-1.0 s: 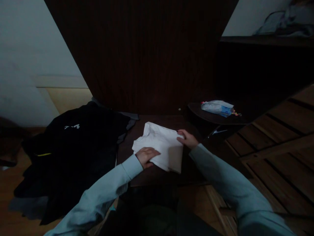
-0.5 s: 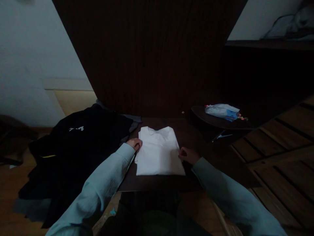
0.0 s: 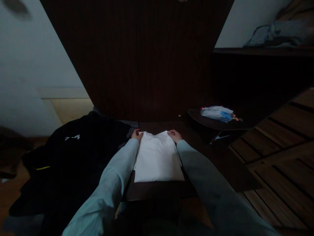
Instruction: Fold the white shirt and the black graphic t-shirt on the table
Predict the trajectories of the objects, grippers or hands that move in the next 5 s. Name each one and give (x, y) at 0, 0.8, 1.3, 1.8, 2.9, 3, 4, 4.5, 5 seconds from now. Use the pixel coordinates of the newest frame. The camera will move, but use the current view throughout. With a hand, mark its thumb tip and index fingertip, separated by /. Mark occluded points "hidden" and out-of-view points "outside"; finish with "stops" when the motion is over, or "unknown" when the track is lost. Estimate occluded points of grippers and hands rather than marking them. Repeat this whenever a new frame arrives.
left hand: (143, 133)/(141, 130) (140, 134)/(140, 133) (141, 134)/(140, 133) (138, 138)/(135, 139) (133, 169)/(136, 165) (134, 168)/(137, 166) (136, 174)/(141, 171) (138, 170)/(140, 168) (139, 169)/(139, 169)
right hand: (168, 134)/(169, 134) (170, 132)/(170, 130) (156, 146)/(150, 145) (156, 145)/(151, 144) (177, 166)/(179, 167) (177, 165)/(179, 167) (178, 163)/(179, 165) (179, 162)/(180, 164) (178, 163)/(178, 157)

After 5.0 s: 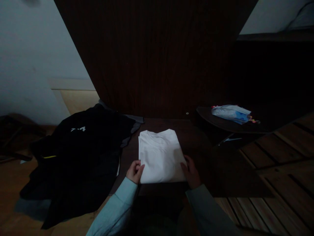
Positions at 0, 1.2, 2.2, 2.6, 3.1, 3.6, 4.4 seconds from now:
white t-shirt: (161, 156) (159, 155) (182, 146) (188, 133) (189, 132) (188, 135) (188, 135)
left hand: (141, 165)/(142, 165) (159, 183)/(164, 172) (138, 173)/(139, 177) (134, 174)/(136, 176) (136, 173)/(138, 176) (130, 179)/(133, 185) (93, 138)/(94, 136)
right hand: (182, 163)/(183, 156) (165, 151)/(166, 145) (172, 166)/(172, 156) (179, 148)/(179, 141) stops

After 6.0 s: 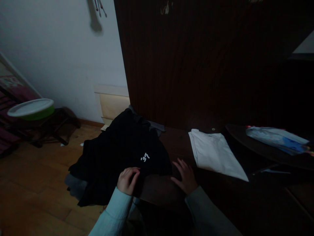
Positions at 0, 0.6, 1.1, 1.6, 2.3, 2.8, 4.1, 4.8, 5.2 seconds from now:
black graphic t-shirt: (128, 156) (130, 166) (144, 166) (162, 177) (157, 183) (158, 187) (160, 193) (164, 197) (163, 193)
left hand: (137, 173)/(138, 174) (130, 190)/(133, 193) (163, 200)/(164, 203) (176, 209)/(178, 210) (165, 165)/(169, 164) (167, 171)/(168, 172) (155, 173)/(157, 173) (168, 182)/(170, 185) (158, 160)/(157, 162)
right hand: (173, 178)/(173, 165) (167, 181)/(158, 173) (195, 164)/(192, 160) (212, 172)/(208, 164) (181, 201)/(173, 206) (177, 209)/(170, 212) (180, 193)/(181, 197) (185, 200)/(180, 198) (194, 202)/(193, 189)

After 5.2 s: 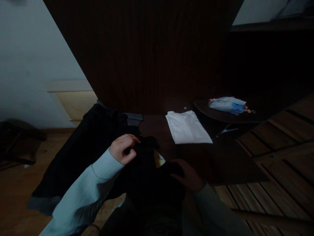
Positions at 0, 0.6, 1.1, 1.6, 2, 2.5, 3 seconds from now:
black graphic t-shirt: (147, 176) (145, 178) (150, 181) (147, 173) (155, 131) (166, 144) (156, 145)
left hand: (132, 150)/(131, 152) (115, 134)/(113, 133) (120, 143)/(120, 144) (108, 113)/(109, 113) (57, 37)/(60, 28) (165, 62)/(162, 60) (163, 61)/(169, 65)
right hand: (173, 173)/(172, 163) (180, 166)/(179, 166) (204, 163)/(205, 162) (212, 145)/(213, 142) (252, 79)/(262, 72) (202, 12)/(197, 11) (164, 59)/(160, 82)

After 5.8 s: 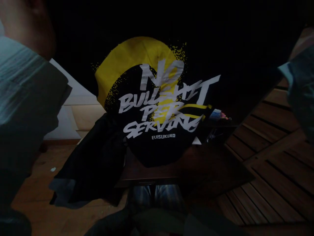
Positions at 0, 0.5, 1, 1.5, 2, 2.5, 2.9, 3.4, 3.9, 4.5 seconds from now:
black graphic t-shirt: hidden hidden (160, 137) (159, 144) (158, 150) (159, 152) (158, 151) (154, 152) stops

